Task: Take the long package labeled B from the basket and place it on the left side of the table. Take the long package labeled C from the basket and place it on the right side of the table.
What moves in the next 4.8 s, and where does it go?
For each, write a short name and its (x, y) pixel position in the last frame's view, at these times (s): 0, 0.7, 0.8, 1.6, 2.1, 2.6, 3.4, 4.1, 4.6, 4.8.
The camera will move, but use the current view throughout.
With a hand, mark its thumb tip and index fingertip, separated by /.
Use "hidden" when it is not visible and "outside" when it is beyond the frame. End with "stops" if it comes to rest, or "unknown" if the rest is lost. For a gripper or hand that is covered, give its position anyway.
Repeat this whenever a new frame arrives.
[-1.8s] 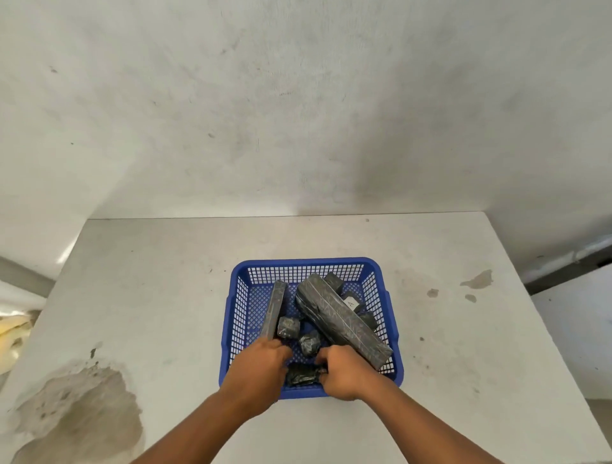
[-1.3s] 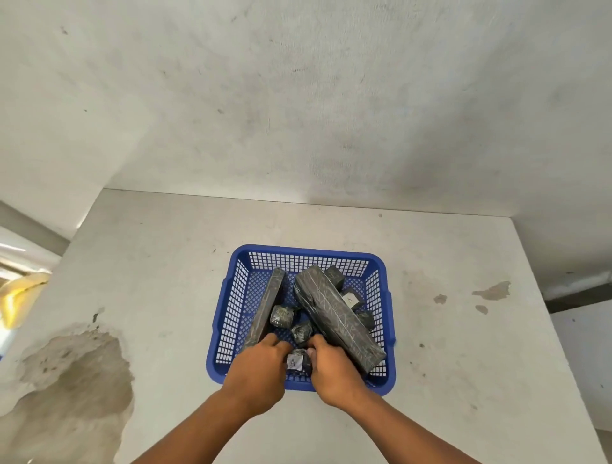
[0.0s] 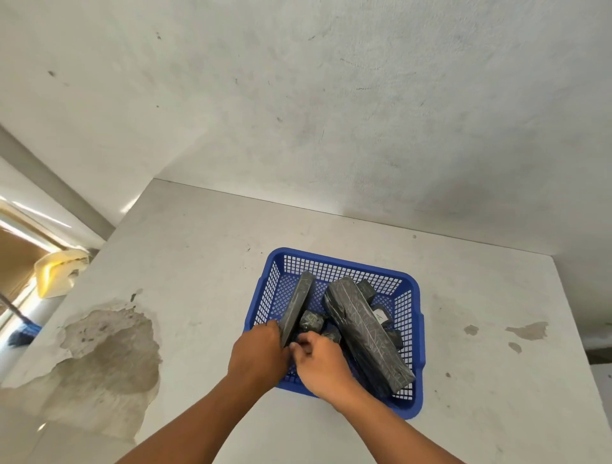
long black package labeled B: (295, 310) (270, 285) (248, 281) (227, 301) (222, 306) stops
large long black package labeled C: (367, 336) (367, 336) (367, 336) (367, 336) (367, 336) (367, 336) (360, 330) (360, 294) (401, 292) (467, 312)
small black package labeled A: (311, 321) hidden hidden (309, 322) (305, 302) (294, 312) (309, 324) (313, 331) (316, 337) (318, 339)
left hand: (287, 343)/(277, 336) (269, 333)/(256, 310) (255, 327)/(237, 303) (230, 324)/(219, 318) (295, 310)/(303, 282) (293, 319)/(294, 282) (310, 323)/(295, 294) (385, 278)/(349, 275) (402, 283)/(382, 266) (363, 275)/(347, 263)
right hand: (290, 341)/(289, 341) (264, 316)/(259, 299) (271, 319)/(267, 304) (305, 332)/(311, 302) (315, 296)/(320, 285) (339, 325)/(331, 324) (385, 319)/(389, 313) (355, 327)/(378, 306) (398, 335)/(443, 303) (448, 330)/(494, 320)

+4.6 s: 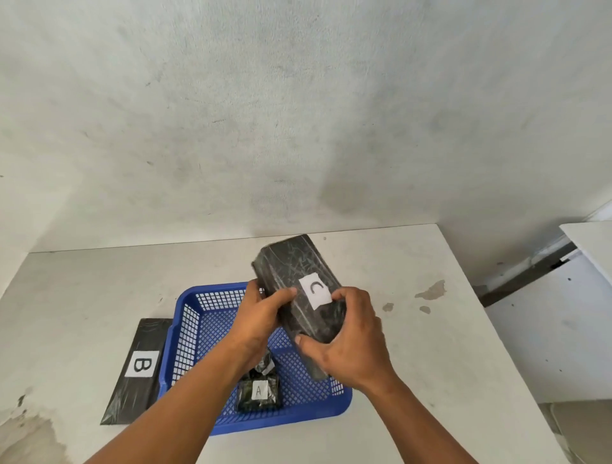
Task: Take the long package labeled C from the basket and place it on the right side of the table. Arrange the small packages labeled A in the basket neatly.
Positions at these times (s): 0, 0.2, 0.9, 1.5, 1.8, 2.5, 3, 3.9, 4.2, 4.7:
large long black package labeled C: (301, 297) (366, 295) (370, 328) (376, 328) stops
small black package labeled A: (242, 367) (243, 369) (243, 369) (239, 352) (237, 355) (240, 354) (242, 354) (244, 358) stops
small black package labeled A: (263, 365) (263, 365) (263, 365) (265, 361) (268, 353) (266, 350) (267, 351) (267, 361) stops
small black package labeled A: (284, 305) (284, 305) (284, 305) (284, 305) (284, 305) (284, 305) (284, 305) (284, 305) (284, 308) (262, 315)
left hand: (296, 289)/(280, 278) (268, 291)/(254, 284) (246, 326)/(242, 311) (244, 361)/(227, 340) (244, 365)/(228, 344) (241, 370)/(229, 344) (243, 377)/(234, 345) (243, 381)/(232, 349) (235, 357)/(222, 330) (240, 309)/(234, 308)
right hand: (298, 340)/(332, 296) (350, 317)/(386, 295) (350, 350)/(384, 329) (271, 363)/(258, 339) (266, 345)/(266, 330) (262, 345)/(272, 325) (253, 358)/(271, 322) (268, 377)/(282, 330) (280, 307)/(289, 284) (266, 336)/(261, 314)

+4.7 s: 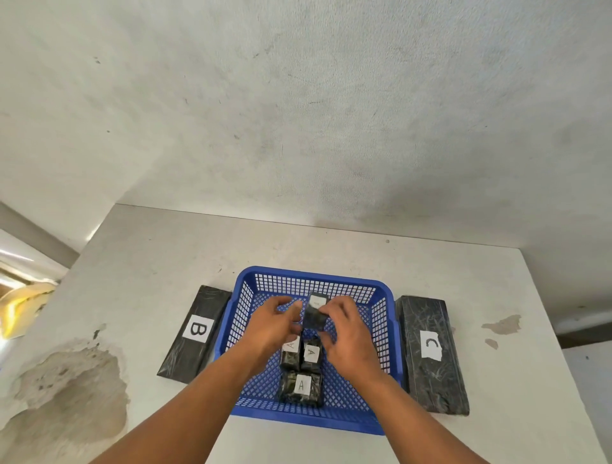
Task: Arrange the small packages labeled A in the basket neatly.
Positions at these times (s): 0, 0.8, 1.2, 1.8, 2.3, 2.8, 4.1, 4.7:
small black package labeled A: (317, 310) (314, 298) (299, 310) (298, 306) stops
small black package labeled A: hidden hidden hidden hidden (347, 326) (321, 320) (316, 322) (316, 323)
small black cube package labeled A: (366, 355) (366, 355) (366, 355) (366, 355) (366, 355) hidden (349, 333) (336, 325)
left hand: (300, 301)/(292, 297) (281, 298)/(280, 287) (290, 309)/(286, 292) (293, 314)/(287, 297) (295, 319)/(300, 303) (297, 331)/(293, 305) (314, 320)/(314, 314) (321, 314)/(330, 315)
right hand: (320, 333)/(319, 310) (323, 303)/(318, 279) (296, 301)/(299, 299) (326, 306)/(316, 282) (357, 332)/(340, 308) (316, 324)/(320, 302) (346, 344)/(343, 321) (334, 340)/(339, 303)

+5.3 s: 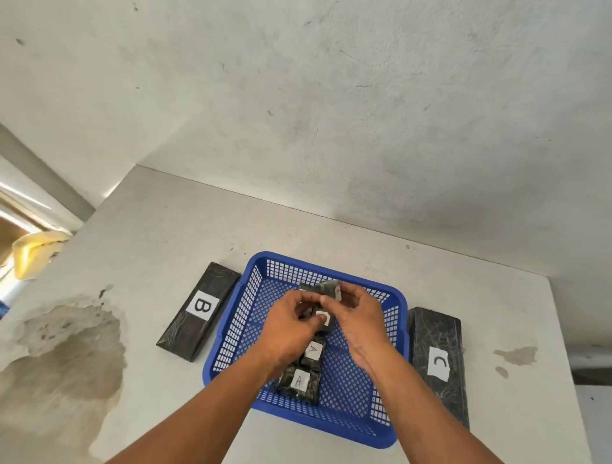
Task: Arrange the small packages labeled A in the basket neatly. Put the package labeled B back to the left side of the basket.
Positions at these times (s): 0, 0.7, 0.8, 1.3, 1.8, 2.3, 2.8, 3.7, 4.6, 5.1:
long black package labeled B: (199, 311) (199, 311) (199, 311) (202, 307) (226, 249) (284, 309) (254, 329) (256, 331) stops
left hand: (324, 315)/(320, 297) (213, 300)/(208, 286) (208, 305)/(204, 289) (210, 336)/(186, 300) (221, 291)/(205, 250) (238, 304)/(243, 271) (234, 326)/(252, 285) (244, 324)/(260, 292) (254, 319)/(258, 287) (340, 334)/(344, 306)
right hand: (320, 297)/(331, 283) (337, 304)/(334, 297) (336, 305)/(333, 300) (322, 300)/(315, 293) (219, 271)/(232, 266) (284, 319)/(295, 302) (262, 333)/(267, 335) (309, 352)/(338, 317) (308, 347)/(322, 303) (411, 324)/(411, 315)

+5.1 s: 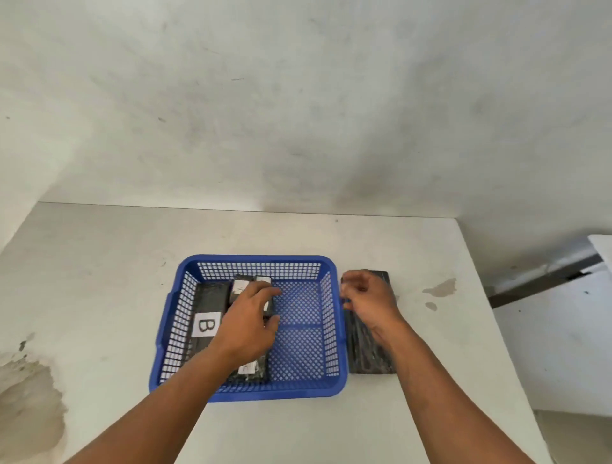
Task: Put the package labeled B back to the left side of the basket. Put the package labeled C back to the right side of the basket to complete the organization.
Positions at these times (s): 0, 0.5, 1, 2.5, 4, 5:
large long black package labeled C: (369, 325) (377, 322) (389, 300) (308, 327) (305, 328) (290, 346)
left hand: (280, 312)/(281, 286) (336, 335)/(336, 304) (351, 316)/(337, 291) (289, 328)/(288, 307) (268, 347)/(257, 302) (206, 347)/(201, 303)
right hand: (345, 286)/(342, 277) (369, 335)/(400, 327) (391, 303)/(415, 296) (320, 355)/(324, 309) (319, 349)/(322, 299) (291, 336)/(305, 310)

